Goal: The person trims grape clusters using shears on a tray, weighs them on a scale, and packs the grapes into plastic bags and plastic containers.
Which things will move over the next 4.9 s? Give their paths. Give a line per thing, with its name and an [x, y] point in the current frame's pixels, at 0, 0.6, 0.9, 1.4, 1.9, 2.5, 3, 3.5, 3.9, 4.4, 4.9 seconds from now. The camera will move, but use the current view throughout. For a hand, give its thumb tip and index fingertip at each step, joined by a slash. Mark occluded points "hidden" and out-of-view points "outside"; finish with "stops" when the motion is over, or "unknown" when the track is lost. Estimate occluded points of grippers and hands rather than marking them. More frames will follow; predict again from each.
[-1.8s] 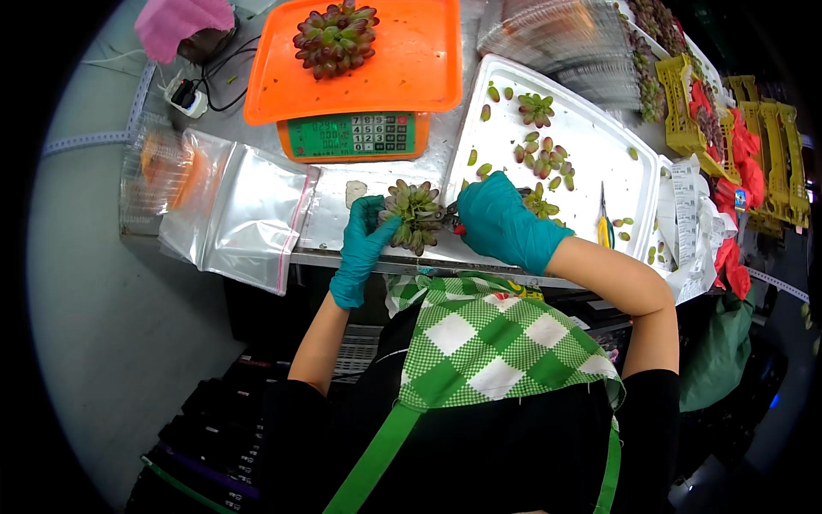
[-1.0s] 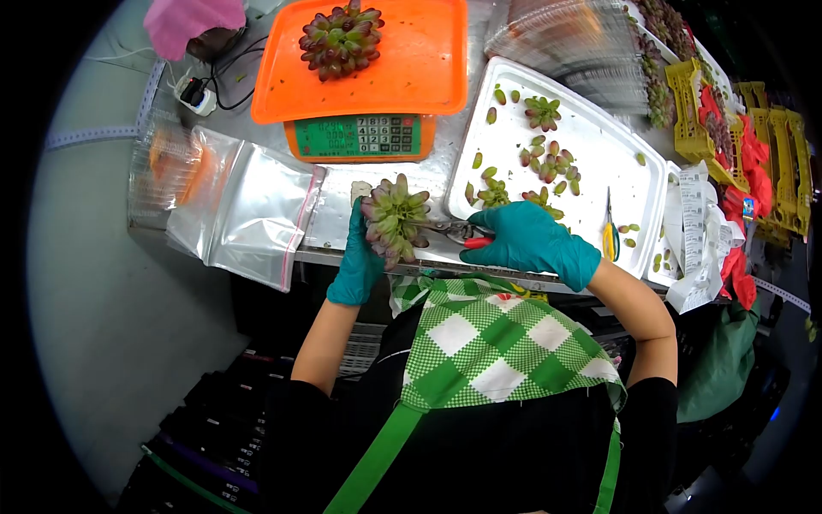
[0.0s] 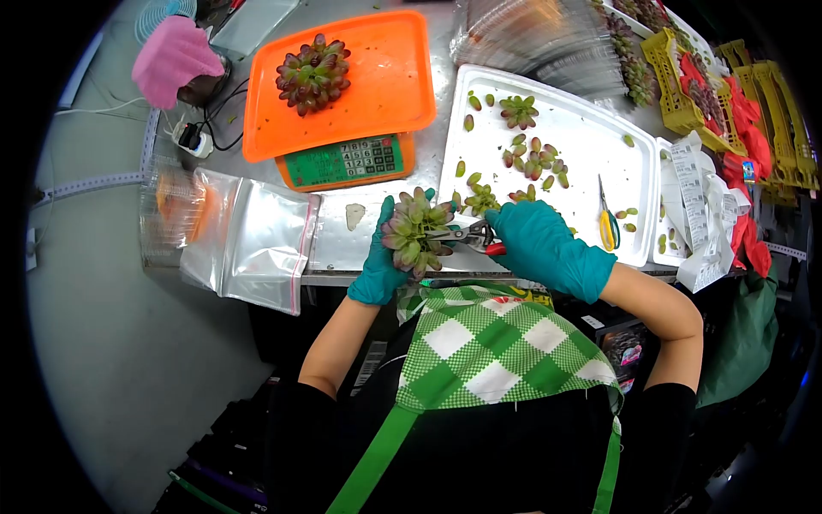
green and purple grape cluster: [417, 233] [428, 230] [419, 222] [411, 202] [379, 77] [379, 75] [379, 75] [379, 75] [379, 75] [392, 75] [391, 73]
red-handled shears: [477, 236] [491, 240] [483, 228] [480, 205] [433, 70] [423, 50] [457, 61] [437, 60] [426, 62] [423, 61] [453, 52]
left hand: [385, 197]/[432, 192] [400, 194]/[447, 190] [386, 187]/[435, 179] [363, 185]/[416, 163] [359, 203]/[409, 189] [362, 192]/[407, 181] [397, 205]/[425, 205] [409, 199]/[407, 186] [356, 62]/[350, 43] [367, 67]/[368, 63] [333, 68]/[334, 62]
right hand: [501, 255]/[502, 227] [511, 263]/[514, 232] [506, 255]/[508, 218] [499, 231]/[500, 192] [452, 86]/[459, 64] [452, 70]/[454, 34] [481, 81]/[485, 48] [459, 74]/[461, 50] [449, 73]/[453, 55] [452, 64]/[449, 58] [477, 71]/[475, 45]

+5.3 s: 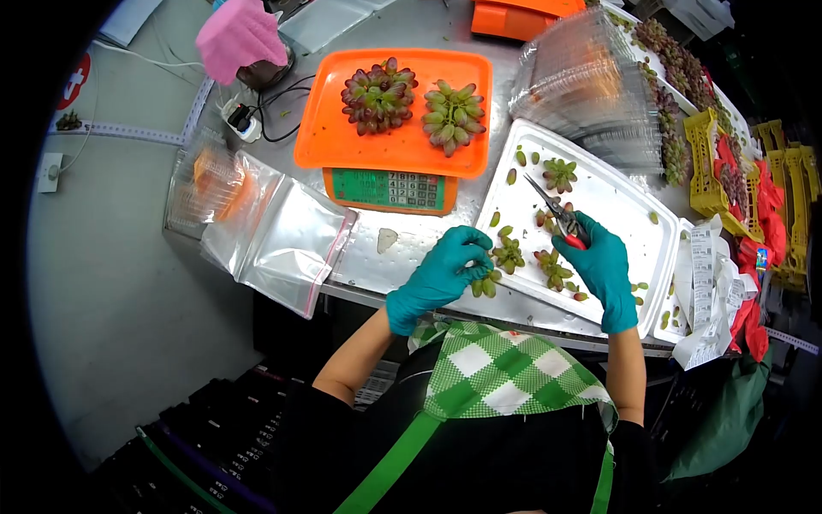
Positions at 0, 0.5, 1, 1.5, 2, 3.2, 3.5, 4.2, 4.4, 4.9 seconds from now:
red-handled shears: [564, 218] [596, 271] [617, 286] [616, 274] [615, 289] stops
small green grape sprig: [484, 281] [518, 275] [516, 256] [507, 250] stops
clear plastic bag: [280, 235] [280, 235] [280, 235] [280, 235] [280, 235] [260, 243] [263, 243] [183, 266] [212, 258] [223, 246]
left hand: [483, 273]/[485, 264] [515, 265]/[520, 255] [535, 231]/[529, 233] [503, 249]/[509, 234] [394, 295]/[389, 277] [246, 291]/[243, 283] [257, 306]/[254, 297] [245, 323]/[232, 284] [226, 289]/[222, 275] [246, 276]/[236, 281]
right hand: [556, 243]/[574, 220] [586, 288]/[605, 273] [605, 300]/[630, 294] [607, 277]/[634, 269] [389, 259]/[386, 235] [288, 261]/[285, 248] [295, 258]/[292, 248] [198, 267]/[202, 260] [220, 275]/[220, 236] [267, 226]/[258, 210]

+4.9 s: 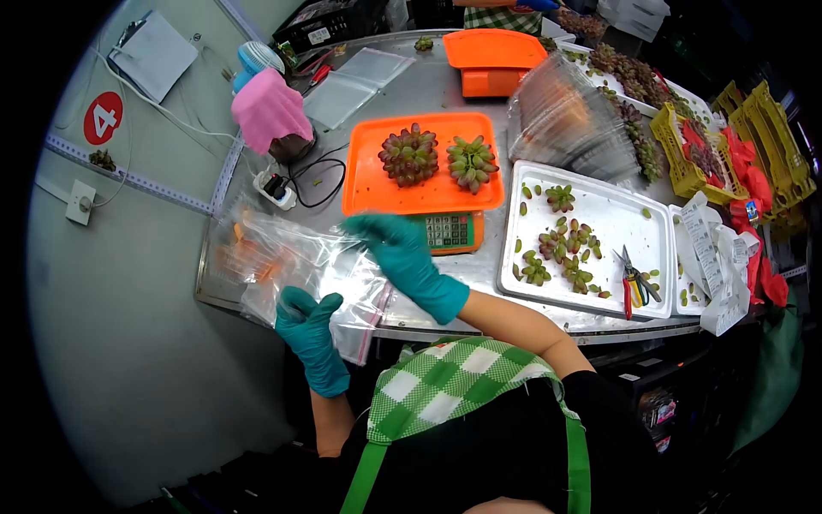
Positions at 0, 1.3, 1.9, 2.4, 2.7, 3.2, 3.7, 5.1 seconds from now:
clear plastic bag: [306, 263] [408, 139] [487, 153] [508, 158] [479, 141] [552, 158] [303, 217] [200, 245]
left hand: [324, 296]/[313, 301] [438, 229]/[429, 188] [481, 280]/[499, 247] [461, 237]/[436, 193] [423, 209]/[393, 173] [486, 235]/[478, 195] [261, 276]/[251, 258] [231, 299]/[222, 283]
right hand: [356, 238]/[349, 223] [396, 111]/[402, 85] [450, 120]/[454, 81] [489, 55]/[489, 27] [417, 128]/[467, 80] [512, 150]/[539, 114] [394, 303]/[372, 284] [410, 271]/[403, 252]

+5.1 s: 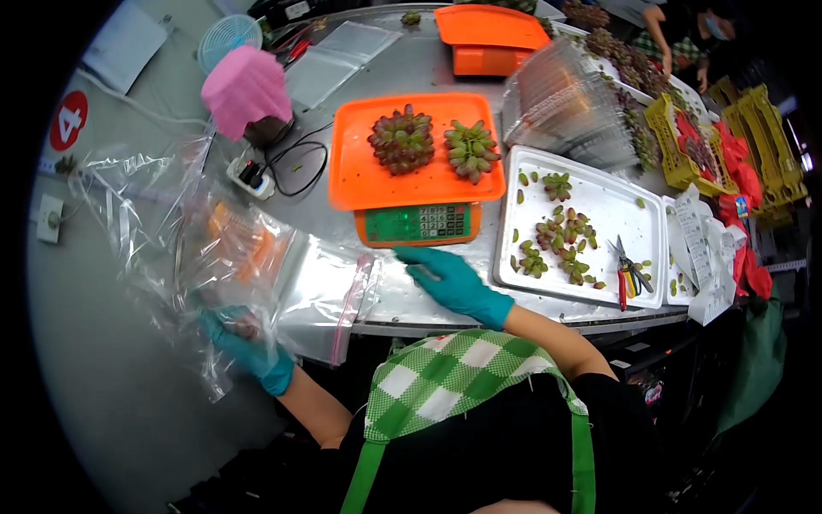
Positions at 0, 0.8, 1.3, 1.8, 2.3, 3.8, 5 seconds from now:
red-handled shears: [627, 270] [624, 268] [572, 184] [513, 151] [511, 143] [497, 122] [497, 122]
clear plastic bag: [173, 257] [200, 207] [199, 176] [200, 196] [205, 191] [222, 185] [225, 190]
left hand: [213, 316]/[202, 297] [254, 258]/[252, 219] [260, 238]/[259, 206] [257, 244]/[253, 219] [254, 245]/[256, 221] [270, 231]/[267, 212] [268, 234]/[269, 215]
right hand: [410, 273]/[402, 252] [610, 290]/[642, 265] [577, 209]/[584, 183] [518, 170]/[529, 153] [518, 162]/[530, 149] [524, 143]/[517, 116] [522, 146]/[526, 126]

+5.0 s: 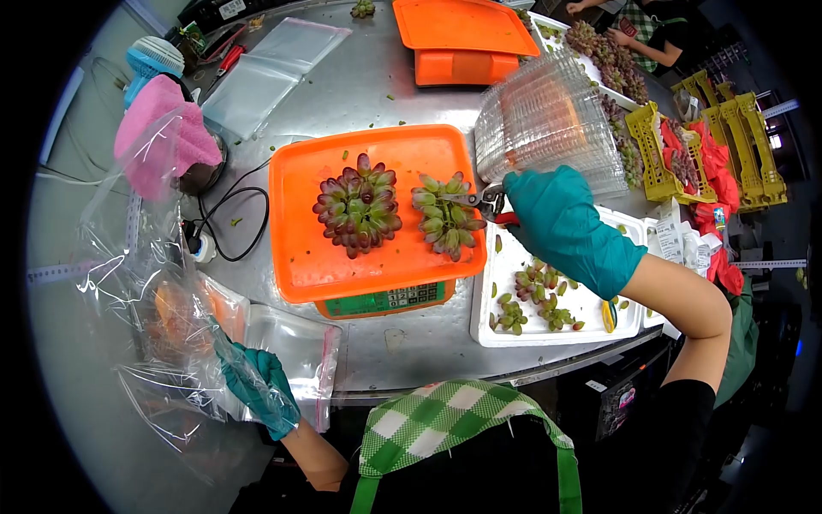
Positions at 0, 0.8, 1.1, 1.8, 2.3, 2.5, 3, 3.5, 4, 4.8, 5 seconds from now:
green and purple grape cluster: [447, 215] [447, 215] [447, 215] [447, 215] [440, 214] [442, 212] [450, 211] [449, 214] [502, 218] [342, 350] [326, 350]
red-handled shears: [489, 203] [536, 210] [537, 283] [551, 350] stops
clear plastic bag: [161, 315] [167, 352] [176, 351] [180, 368] [183, 361] [184, 361] [187, 360] [191, 356] [205, 383] [237, 373] [227, 366]
single loose grape: hidden hidden hidden hidden hidden hidden hidden hidden [443, 207] [443, 207] [433, 183]
left hand: [224, 360]/[218, 329] [224, 372]/[216, 342] [231, 366]/[225, 331] [230, 374]/[226, 339] [232, 373]/[227, 339] [234, 370]/[227, 338] [236, 374]/[229, 341] [244, 376]/[234, 339] [247, 371]/[237, 332] [304, 367]/[302, 314] [280, 366]/[285, 323]
right hand: [515, 222]/[523, 198] [521, 226]/[540, 202] [526, 300]/[556, 273] [470, 227]/[475, 219] [451, 208]/[456, 198] [451, 210]/[451, 202] [460, 207]/[470, 203] [462, 214]/[467, 208] [511, 204]/[470, 180] [379, 325]/[375, 299] [428, 182]/[423, 162]

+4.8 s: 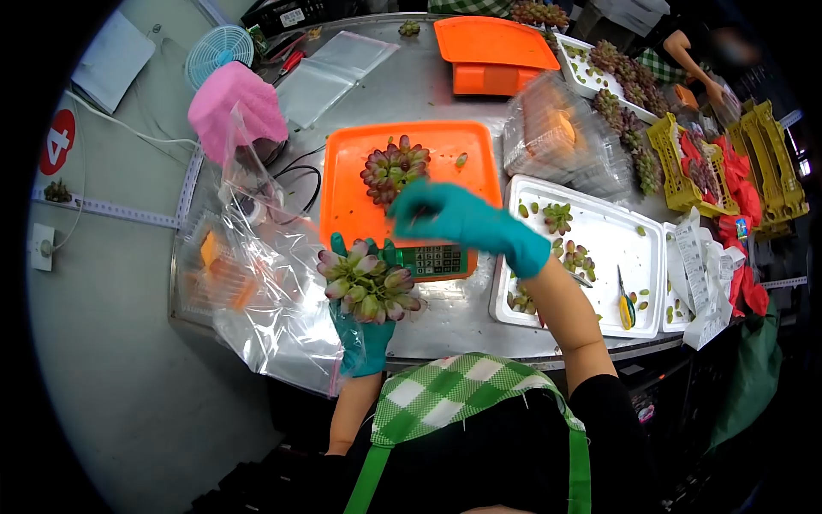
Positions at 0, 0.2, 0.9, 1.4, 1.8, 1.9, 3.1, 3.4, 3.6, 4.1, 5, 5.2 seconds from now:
green and purple grape cluster: [367, 281] [353, 286] [353, 276] [426, 258] [456, 241] [458, 238] [459, 239] [454, 248] [453, 239] [456, 232] [330, 382] [335, 337]
clear plastic bag: [272, 276] [263, 277] [259, 297] [256, 289] [253, 278] [253, 277] [267, 276] [267, 277] [259, 277] [195, 269] [265, 317] [273, 332]
left hand: [332, 277]/[340, 241] [310, 285]/[323, 250] [305, 276]/[336, 244] [337, 284]/[358, 241] [320, 289]/[337, 249] [314, 292]/[330, 252] [319, 287]/[336, 251] [322, 285]/[337, 250] [318, 288]/[332, 252] [224, 353]/[218, 331] [251, 329]/[210, 302] [269, 356]/[233, 321]
right hand: [401, 232]/[401, 219] [456, 162]/[453, 146] [467, 253]/[461, 217] [467, 230]/[435, 237] [502, 223]/[451, 226] [505, 224]/[456, 226] [514, 228]/[462, 212] [507, 228]/[454, 217] [505, 229]/[463, 221] [489, 215]/[473, 219] [337, 356]/[326, 371] [336, 319]/[325, 324]

